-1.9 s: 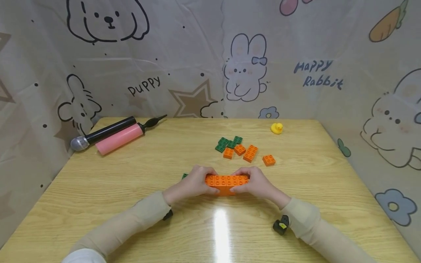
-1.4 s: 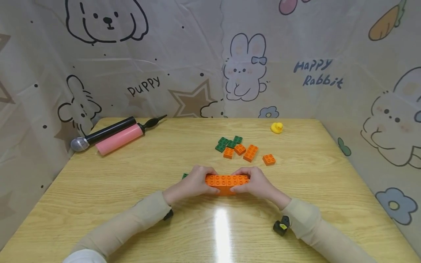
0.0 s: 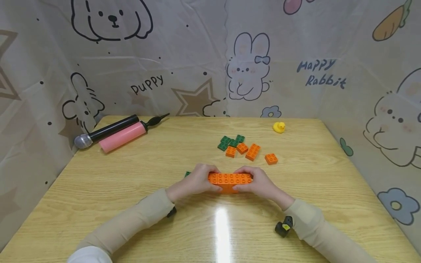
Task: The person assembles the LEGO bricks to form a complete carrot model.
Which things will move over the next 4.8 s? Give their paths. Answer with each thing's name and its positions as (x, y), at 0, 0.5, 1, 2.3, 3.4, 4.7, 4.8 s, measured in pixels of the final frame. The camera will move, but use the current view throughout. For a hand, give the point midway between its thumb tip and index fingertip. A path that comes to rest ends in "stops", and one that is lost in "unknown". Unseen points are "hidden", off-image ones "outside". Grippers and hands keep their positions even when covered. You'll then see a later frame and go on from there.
small orange square brick: (231, 151) (231, 151) (231, 151) (224, 153) (218, 173) (222, 176) (222, 176)
left hand: (221, 182) (223, 183) (230, 152) (225, 155) (221, 173) (225, 178) (225, 178)

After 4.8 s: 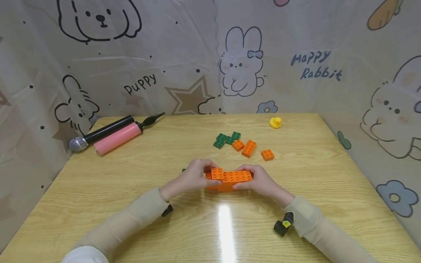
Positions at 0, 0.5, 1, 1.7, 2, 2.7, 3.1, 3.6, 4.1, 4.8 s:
small orange square brick: (267, 155) (267, 155) (267, 155) (267, 155) (267, 155) (264, 157) (252, 155) (239, 169) stops
right hand: (231, 178) (232, 175) (233, 176) (239, 175) (264, 154) (261, 156) (250, 155) (238, 167) (236, 170) (236, 170)

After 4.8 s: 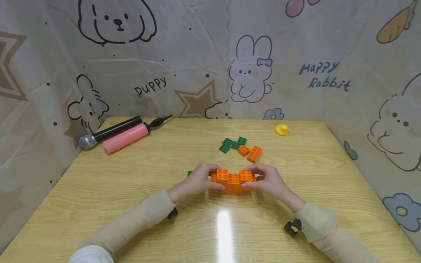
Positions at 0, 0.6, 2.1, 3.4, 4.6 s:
small orange square brick: (243, 150) (243, 150) (242, 150) (240, 152) (233, 175)
right hand: (242, 175) (240, 177) (243, 152) (239, 153) (230, 174)

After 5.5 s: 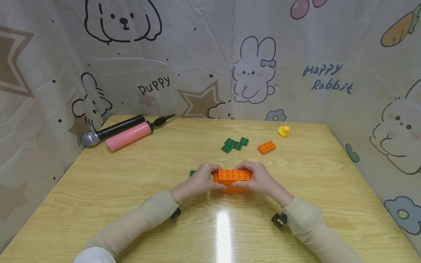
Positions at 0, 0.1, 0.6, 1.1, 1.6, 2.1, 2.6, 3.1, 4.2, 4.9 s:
orange LEGO carrot body: (234, 186) (233, 186) (234, 186) (233, 186) (234, 185) (235, 185) (244, 186) (246, 187) (247, 188) (242, 185)
small orange square brick: (224, 175) (224, 175) (224, 175) (224, 175) (225, 175) (226, 175) (235, 177) (237, 179) (237, 181) (232, 176)
small orange square brick: (247, 175) (247, 175) (246, 175) (247, 175) (247, 175) (248, 175) (258, 178) (260, 180) (261, 180) (255, 177)
small orange square brick: (236, 175) (235, 175) (236, 175) (235, 175) (236, 175) (237, 175) (246, 177) (249, 179) (249, 181) (244, 176)
small orange square brick: (263, 148) (263, 148) (263, 148) (263, 148) (263, 148) (263, 148) (263, 148) (263, 148) (262, 145) (247, 152)
left hand: (226, 180) (226, 180) (226, 180) (226, 180) (227, 180) (227, 180) (235, 171) (253, 147) (257, 147) (246, 154)
right hand: (231, 176) (232, 176) (232, 176) (232, 176) (234, 178) (240, 176) (248, 177) (251, 179) (251, 180) (246, 177)

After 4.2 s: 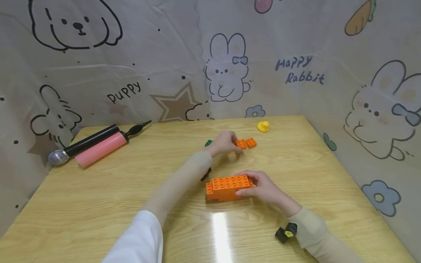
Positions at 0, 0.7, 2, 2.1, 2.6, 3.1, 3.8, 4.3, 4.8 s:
orange LEGO carrot body: (229, 191) (223, 188) (216, 185) stops
small orange square brick: (241, 144) (224, 155) (209, 172) stops
left hand: (238, 146) (225, 156) (213, 173) stops
right hand: (233, 182) (228, 179) (219, 175) (218, 176) (218, 175) (218, 176) (222, 176) (250, 148) (248, 142)

